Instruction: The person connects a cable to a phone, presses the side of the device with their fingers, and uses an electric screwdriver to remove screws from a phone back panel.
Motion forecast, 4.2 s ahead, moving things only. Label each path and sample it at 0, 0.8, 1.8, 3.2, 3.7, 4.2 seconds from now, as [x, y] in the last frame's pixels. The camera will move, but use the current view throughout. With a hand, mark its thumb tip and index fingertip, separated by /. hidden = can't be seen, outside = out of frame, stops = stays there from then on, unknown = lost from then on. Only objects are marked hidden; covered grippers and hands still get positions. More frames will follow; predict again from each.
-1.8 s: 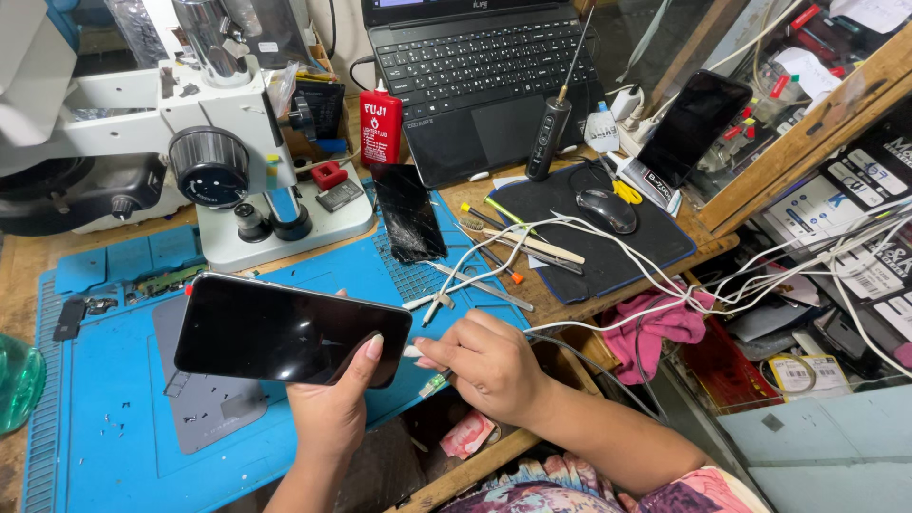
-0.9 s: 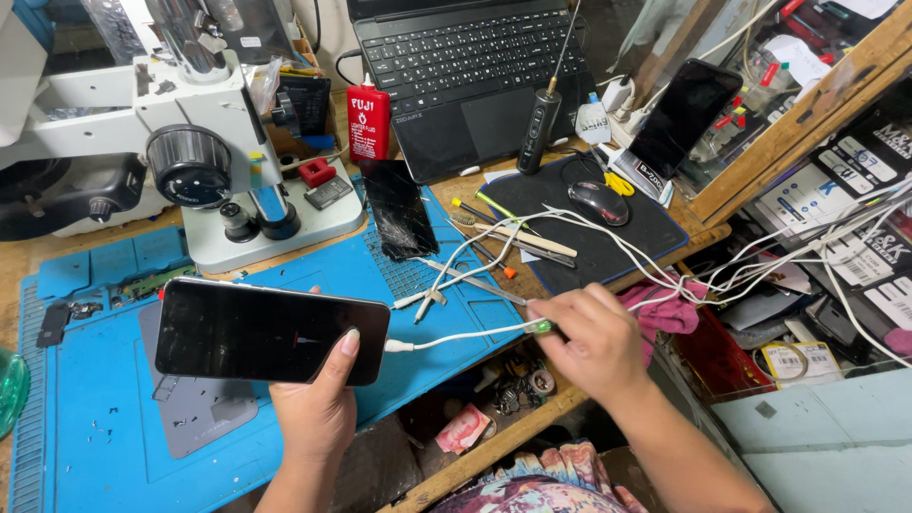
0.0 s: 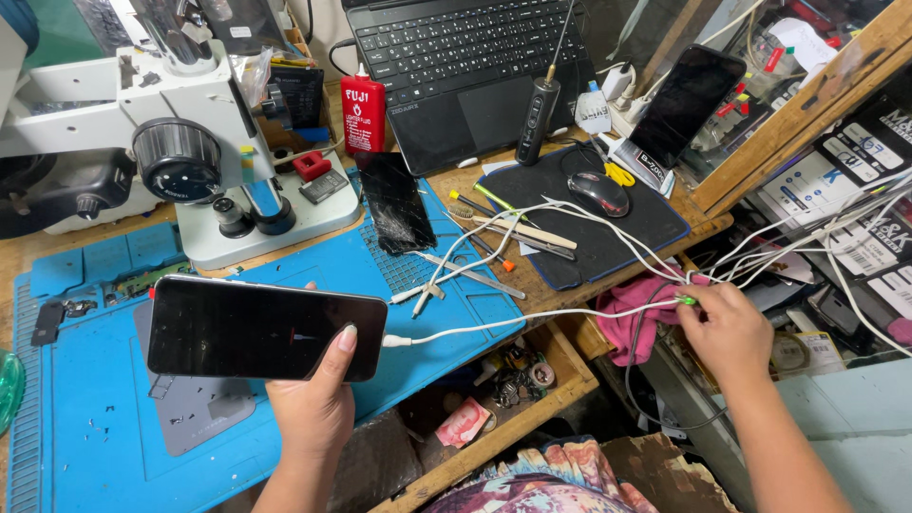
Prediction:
grey cable with green plug: [687, 301] [762, 271] [910, 209] hidden hidden hidden
left hand: [350, 335]/[309, 295] [349, 337]/[306, 297] [348, 337]/[308, 295] [346, 339]/[305, 300] [363, 347]/[328, 304] [366, 342]/[324, 300]
right hand: [682, 302]/[682, 290] [740, 262]/[740, 279] [902, 190]/[902, 181] unknown

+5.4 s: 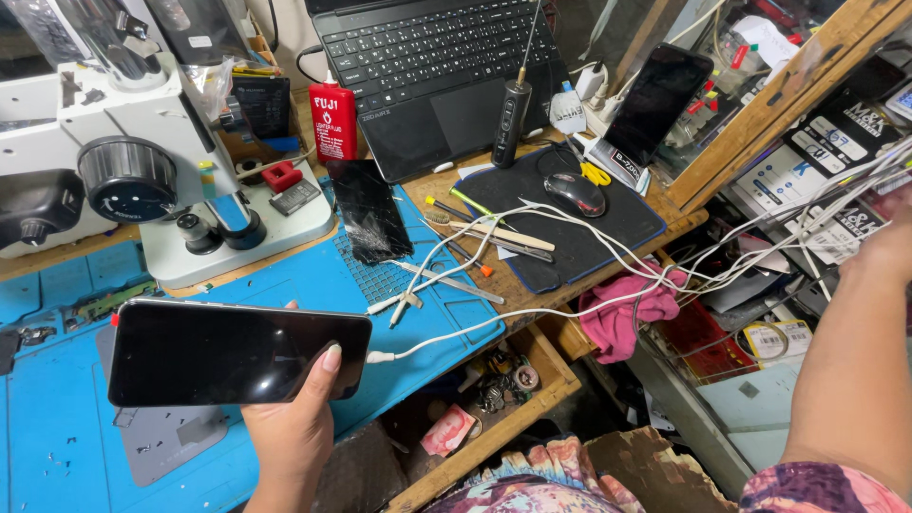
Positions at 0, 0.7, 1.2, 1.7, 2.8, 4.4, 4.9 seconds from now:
grey cable with green plug: [741, 356] [887, 215] [824, 262] [900, 220] [680, 326] hidden hidden
right hand: [901, 183]/[890, 154] [861, 196]/[854, 192] [795, 250]/[799, 248] [887, 213]/[879, 214] [873, 51]/[847, 55] unknown

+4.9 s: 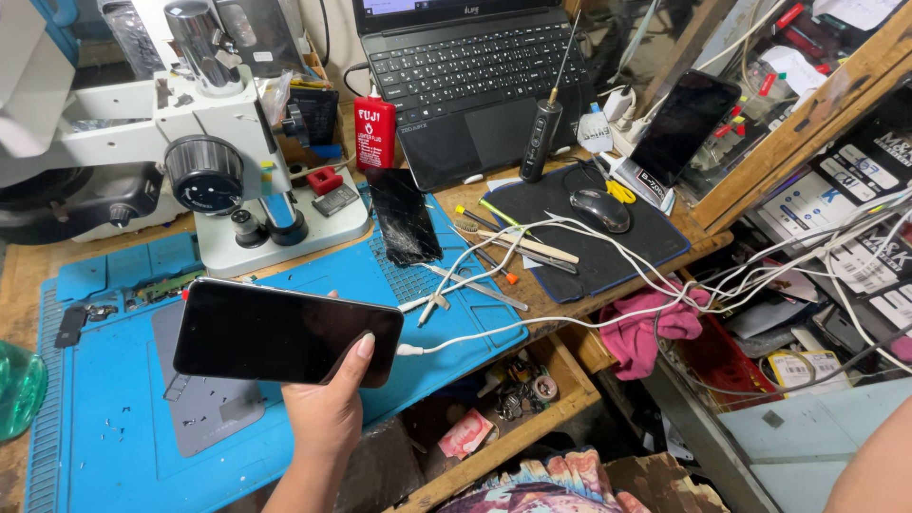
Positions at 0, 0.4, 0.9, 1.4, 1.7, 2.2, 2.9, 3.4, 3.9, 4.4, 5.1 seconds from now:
white charging cable: [564, 319] [564, 319] [564, 319] [564, 319] [564, 319] [564, 319] [576, 315] [576, 306] [582, 308] [581, 306] [547, 309]
grey cable with green plug: hidden hidden outside [707, 313] [694, 306] [704, 278] [716, 292] [661, 313] [766, 250] [766, 250] hidden
tangled bunch of white cables: [657, 274] [657, 274] [657, 274] [657, 274] [657, 274] [657, 274] [667, 272] [661, 263] [670, 267] [675, 266] [592, 271]
left hand: [368, 343]/[330, 301] [369, 340]/[330, 299] [369, 337]/[332, 298] [370, 339]/[334, 299] [370, 339]/[333, 298] [371, 338]/[334, 298] [371, 337]/[335, 297] [372, 339]/[337, 300] [372, 340]/[340, 304] [373, 338]/[338, 298] [374, 344]/[345, 312]

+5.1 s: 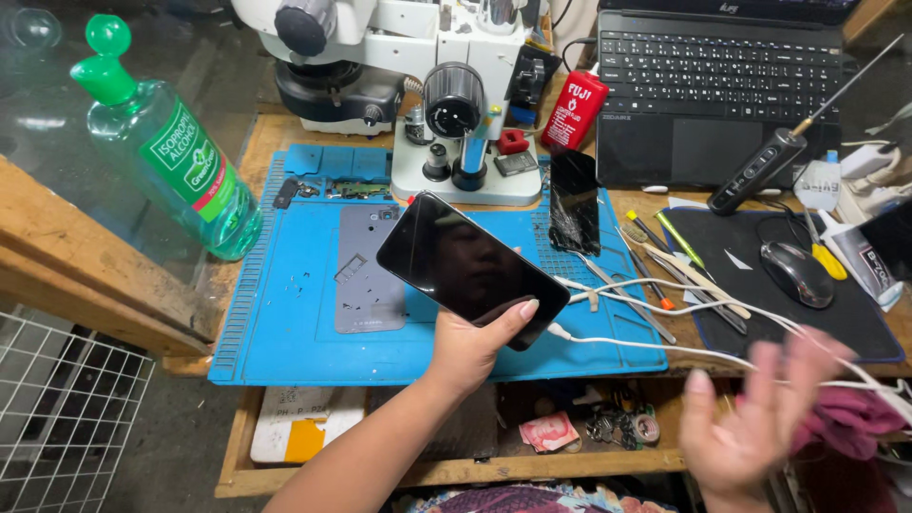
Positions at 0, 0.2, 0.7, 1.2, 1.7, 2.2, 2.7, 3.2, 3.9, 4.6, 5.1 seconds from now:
black smartphone with silver frame: [472, 269] [474, 271] [457, 273] [474, 262] [468, 265] [473, 263] [493, 267] [498, 272] [511, 296] [505, 302] [498, 301]
left hand: [531, 309]/[513, 268] [532, 311]/[515, 269] [524, 313]/[509, 266] [532, 311]/[513, 259] [534, 310]/[515, 260] [530, 303]/[519, 267] [529, 302]/[531, 276] [507, 287]/[509, 256] [480, 318]/[484, 294] [484, 322]/[493, 300] [483, 322]/[491, 302]
right hand: [700, 372]/[770, 342] [610, 343]/[617, 308] [543, 318]/[547, 300] [567, 295]/[579, 292] [588, 286]/[617, 252] [513, 368]/[563, 221] [515, 353]/[527, 229] [524, 339]/[538, 235] [550, 329]/[509, 285] [532, 313]/[513, 293] [530, 308]/[510, 296]

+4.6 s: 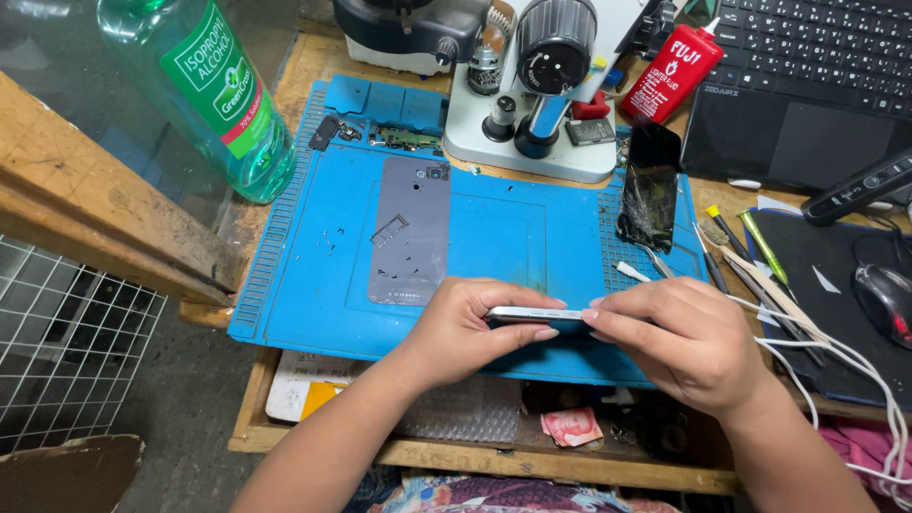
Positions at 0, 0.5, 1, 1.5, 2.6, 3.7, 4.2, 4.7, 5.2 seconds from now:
left hand: [547, 336]/[560, 311] [545, 334]/[556, 312] [544, 333]/[555, 301] [533, 306]/[550, 291] [542, 319]/[550, 304] stops
right hand: [608, 337]/[593, 313] [606, 331]/[588, 316] [606, 323]/[588, 309] [605, 317]/[588, 304] [617, 323]/[595, 306] [629, 323]/[608, 306] [631, 326]/[614, 308] [633, 327]/[607, 307] [621, 326]/[598, 306]

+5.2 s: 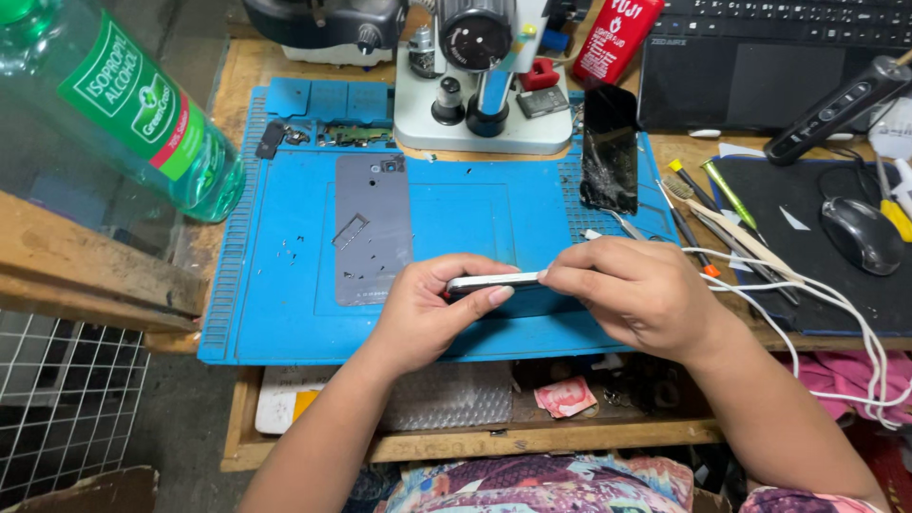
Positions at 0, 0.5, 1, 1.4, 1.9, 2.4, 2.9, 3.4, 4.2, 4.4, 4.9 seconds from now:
black smartphone with silver frame: [530, 279] [528, 278] [527, 278] [528, 277] [528, 278] [528, 278] [528, 277] [529, 277] [533, 287] [538, 267] [532, 252]
left hand: [504, 297]/[512, 279] [505, 297]/[513, 278] [504, 297]/[512, 278] [505, 296]/[513, 277] [505, 295]/[512, 276] [504, 296]/[512, 277] [504, 295]/[512, 276] [504, 295]/[512, 276] [491, 286]/[498, 245] [450, 249]/[473, 215] [454, 254]/[435, 197]
right hand: [578, 291]/[551, 274] [578, 287]/[550, 272] [577, 288]/[551, 273] [575, 288]/[549, 272] [577, 289]/[549, 271] [576, 289]/[548, 271] [576, 287]/[549, 272] [579, 289]/[548, 273] [560, 287]/[549, 268] [563, 268]/[552, 256] [555, 251]/[538, 242]

